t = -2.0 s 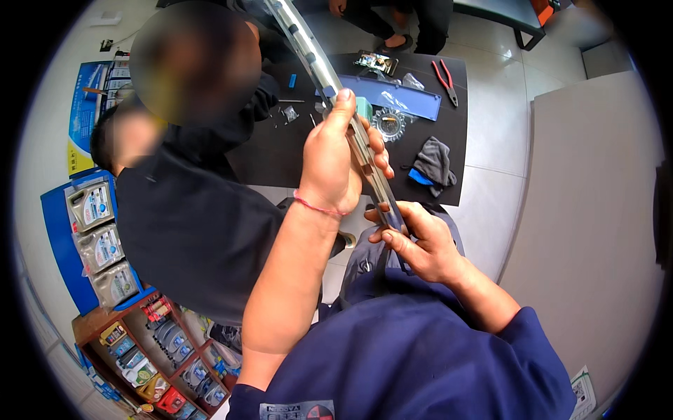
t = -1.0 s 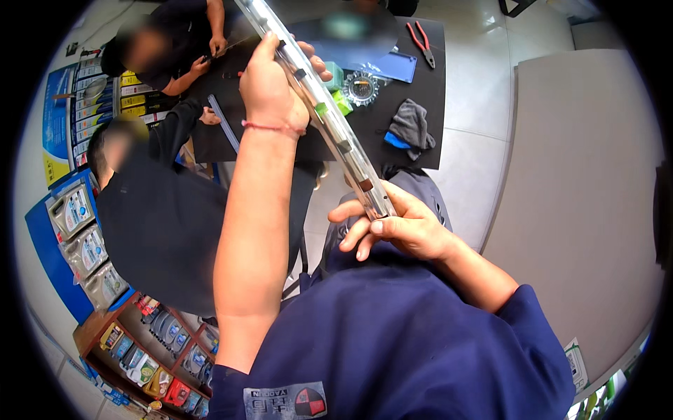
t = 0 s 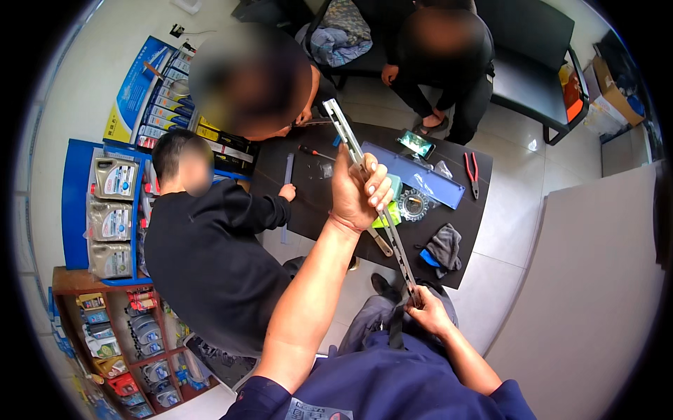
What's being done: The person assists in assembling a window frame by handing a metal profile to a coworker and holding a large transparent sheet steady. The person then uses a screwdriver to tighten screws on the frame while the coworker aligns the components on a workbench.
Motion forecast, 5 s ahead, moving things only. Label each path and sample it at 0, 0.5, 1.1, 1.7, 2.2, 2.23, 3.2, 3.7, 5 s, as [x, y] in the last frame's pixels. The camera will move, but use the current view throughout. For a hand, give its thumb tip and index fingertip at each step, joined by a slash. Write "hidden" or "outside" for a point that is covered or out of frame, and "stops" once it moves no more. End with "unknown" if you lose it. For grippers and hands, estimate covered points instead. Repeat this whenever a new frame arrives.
silver notched metal rail: [379, 202] [411, 211] [414, 213] [463, 234] [450, 226] stops
left hand: [343, 144]/[372, 169] [383, 146]/[399, 139] [396, 137]/[403, 126] [391, 287]/[386, 273] [370, 314]/[367, 304] [370, 314]/[367, 304] [381, 309]/[380, 307] [379, 288]/[380, 287] [347, 267]/[349, 269]
right hand: [407, 306]/[411, 290] [423, 302]/[416, 298] [430, 302]/[425, 304] [438, 264]/[432, 268] [418, 246]/[422, 253] [420, 247]/[426, 252] [437, 256]/[442, 255] [422, 259]/[421, 263] [419, 253]/[421, 263]

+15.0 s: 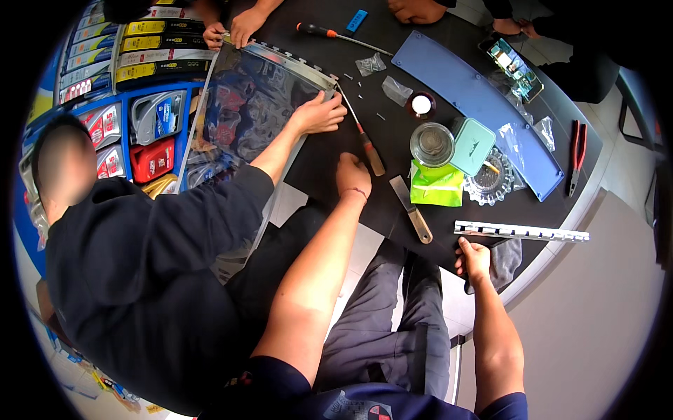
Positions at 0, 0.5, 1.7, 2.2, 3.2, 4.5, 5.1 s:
red and brown handled screwdriver: [361, 128] [361, 128] [361, 128] [361, 128] [361, 128] [378, 148] [380, 150]
bright green plastic packet: [436, 184] [436, 184] [436, 184] [434, 172] [466, 209] stops
left hand: [360, 164]/[354, 162] [361, 164]/[354, 159] [369, 146]/[366, 145] [360, 152]/[361, 153] [362, 158]/[361, 157] [369, 169]/[368, 169] [369, 170]/[367, 171]
right hand: [462, 238]/[460, 253] [461, 237]/[459, 253] [464, 237]/[461, 252] [380, 157]/[392, 148] [419, 242]/[426, 225] [396, 177]/[402, 181] [394, 176]/[402, 181]

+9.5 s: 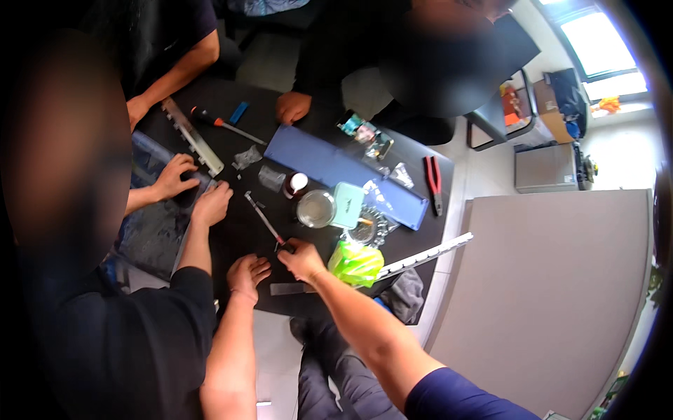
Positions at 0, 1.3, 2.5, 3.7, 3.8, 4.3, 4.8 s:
red and brown handled screwdriver: [273, 231] [279, 237] [276, 239] [280, 234] [271, 234] [274, 230] [256, 230]
left hand: [252, 257]/[255, 256] [256, 260]/[262, 259] [267, 232]/[265, 231] [273, 253]/[272, 252] [300, 263]/[293, 261] [217, 192]/[213, 191] [247, 203]/[246, 199]

